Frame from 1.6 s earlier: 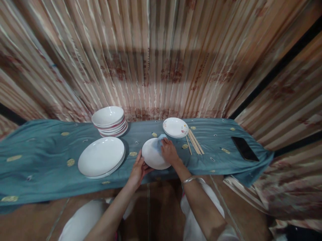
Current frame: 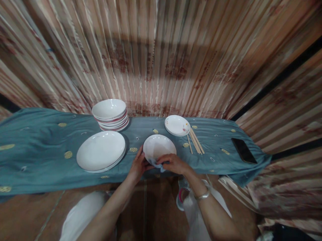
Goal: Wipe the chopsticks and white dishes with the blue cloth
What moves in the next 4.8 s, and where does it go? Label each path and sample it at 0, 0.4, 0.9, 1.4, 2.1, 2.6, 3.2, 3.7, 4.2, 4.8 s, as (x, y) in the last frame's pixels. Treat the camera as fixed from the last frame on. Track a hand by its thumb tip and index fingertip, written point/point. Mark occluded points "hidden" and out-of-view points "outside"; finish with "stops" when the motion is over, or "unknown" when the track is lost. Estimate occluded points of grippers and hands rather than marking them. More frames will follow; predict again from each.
light blue cloth: (157, 164) (164, 156) (163, 144) (153, 146) (154, 161) (167, 156) (169, 146) (165, 139) (158, 136) (146, 142)
right hand: (163, 167)/(156, 166) (170, 158)/(166, 159) (166, 149)/(160, 146) (157, 152)/(150, 146) (162, 165)/(153, 165) (173, 160)/(167, 159) (172, 149)/(168, 151) (168, 144)/(164, 141) (160, 145)/(156, 137) (149, 149)/(143, 141)

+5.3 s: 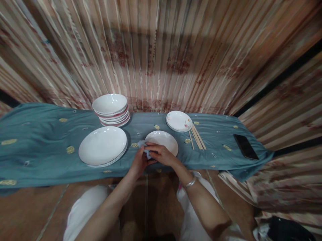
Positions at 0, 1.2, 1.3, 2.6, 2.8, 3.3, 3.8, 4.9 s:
light blue cloth: (145, 149) (172, 159) (174, 157) (151, 145) (153, 152) (162, 157) (171, 145) (159, 132)
right hand: (150, 153)/(142, 149) (179, 159)/(173, 162) (179, 156)/(173, 160) (159, 152)/(150, 149) (161, 155)/(152, 155) (167, 157)/(161, 161) (175, 150)/(170, 150) (159, 139)/(156, 130)

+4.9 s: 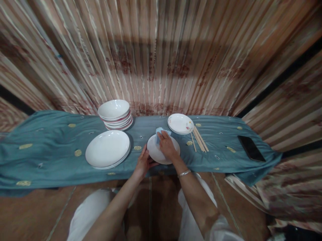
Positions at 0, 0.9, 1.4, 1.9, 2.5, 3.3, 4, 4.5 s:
small white dish: (163, 149) (164, 149) (164, 149) (163, 148) (164, 148) (169, 139) (175, 146) (177, 147)
light blue cloth: (160, 135) (148, 151) (165, 164) (179, 149) (181, 144) (191, 137) (189, 133) (184, 130)
left hand: (150, 150)/(147, 143) (142, 148)/(152, 146) (152, 150)/(147, 143) (152, 150)/(150, 144) (170, 165)/(174, 161) (162, 141)/(160, 139) (166, 144)/(164, 143) (171, 147)/(169, 144)
right hand: (161, 141)/(157, 132) (154, 157)/(144, 152) (169, 165)/(160, 165) (184, 152)/(177, 149) (186, 149)/(178, 145) (195, 141)/(190, 135) (193, 139)/(192, 129) (186, 139)/(183, 129)

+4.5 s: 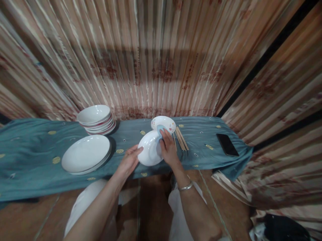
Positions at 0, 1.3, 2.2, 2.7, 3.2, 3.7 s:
small white dish: (151, 148) (139, 153) stops
light blue cloth: (160, 132) (149, 144) (141, 153) (128, 153) (123, 148) (135, 139)
left hand: (145, 148)/(145, 146) (129, 150)/(128, 148) (126, 147)/(128, 148) (122, 147)/(128, 148) stops
right hand: (161, 141)/(159, 131) (150, 147)/(149, 140) (144, 167)/(138, 157) (132, 167)/(124, 159) (124, 154)/(123, 151) (135, 141)/(134, 139)

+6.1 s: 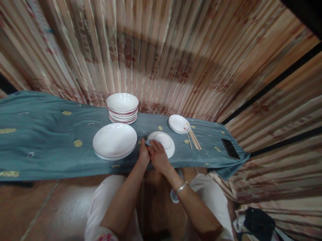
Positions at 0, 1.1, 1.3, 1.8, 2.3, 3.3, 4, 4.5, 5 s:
light blue cloth: (148, 143) (161, 130) (165, 133) (171, 143) (164, 145) (162, 133) (170, 142) (166, 150) (156, 149)
left hand: (144, 137)/(149, 141) (143, 137)/(152, 136) (143, 136)/(151, 137) (145, 135)/(151, 138) (152, 139)/(151, 140) (153, 139)/(152, 140) (154, 138)/(152, 140) (153, 138)/(152, 140) (148, 138)/(150, 140)
right hand: (150, 152)/(146, 146) (162, 133)/(160, 131) (166, 135)/(164, 132) (171, 147)/(171, 142) (164, 155)/(162, 147) (161, 140)/(159, 135) (170, 150)/(169, 143) (166, 159)/(166, 149) (157, 161)/(154, 151)

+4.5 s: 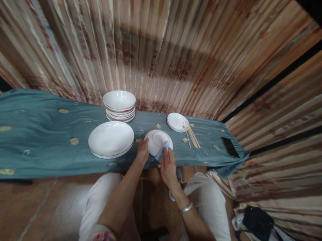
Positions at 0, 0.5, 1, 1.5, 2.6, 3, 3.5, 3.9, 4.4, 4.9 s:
small white dish: (158, 144) (159, 144) (159, 143) (159, 143) (158, 144) (158, 144) (159, 142) (163, 140) (163, 140) (159, 137)
light blue cloth: (164, 149) (154, 148) (146, 136) (148, 133) (169, 140) (169, 146) (155, 143) (153, 133) (160, 126) (169, 133)
left hand: (150, 137)/(149, 138) (146, 136)/(148, 138) (142, 137)/(146, 137) (143, 135)/(149, 133) (143, 135)/(148, 136) (143, 137)/(149, 136) (150, 136)/(150, 137) (152, 134)/(153, 133) (154, 133)/(155, 132) (148, 132)/(149, 129)
right hand: (163, 158)/(164, 147) (154, 160)/(151, 150) (148, 145)/(144, 139) (149, 135)/(147, 132) (171, 142)/(169, 137) (167, 154)/(170, 145) (157, 150)/(155, 141) (154, 139)/(149, 131) (161, 123)/(158, 125) (171, 132)/(167, 132)

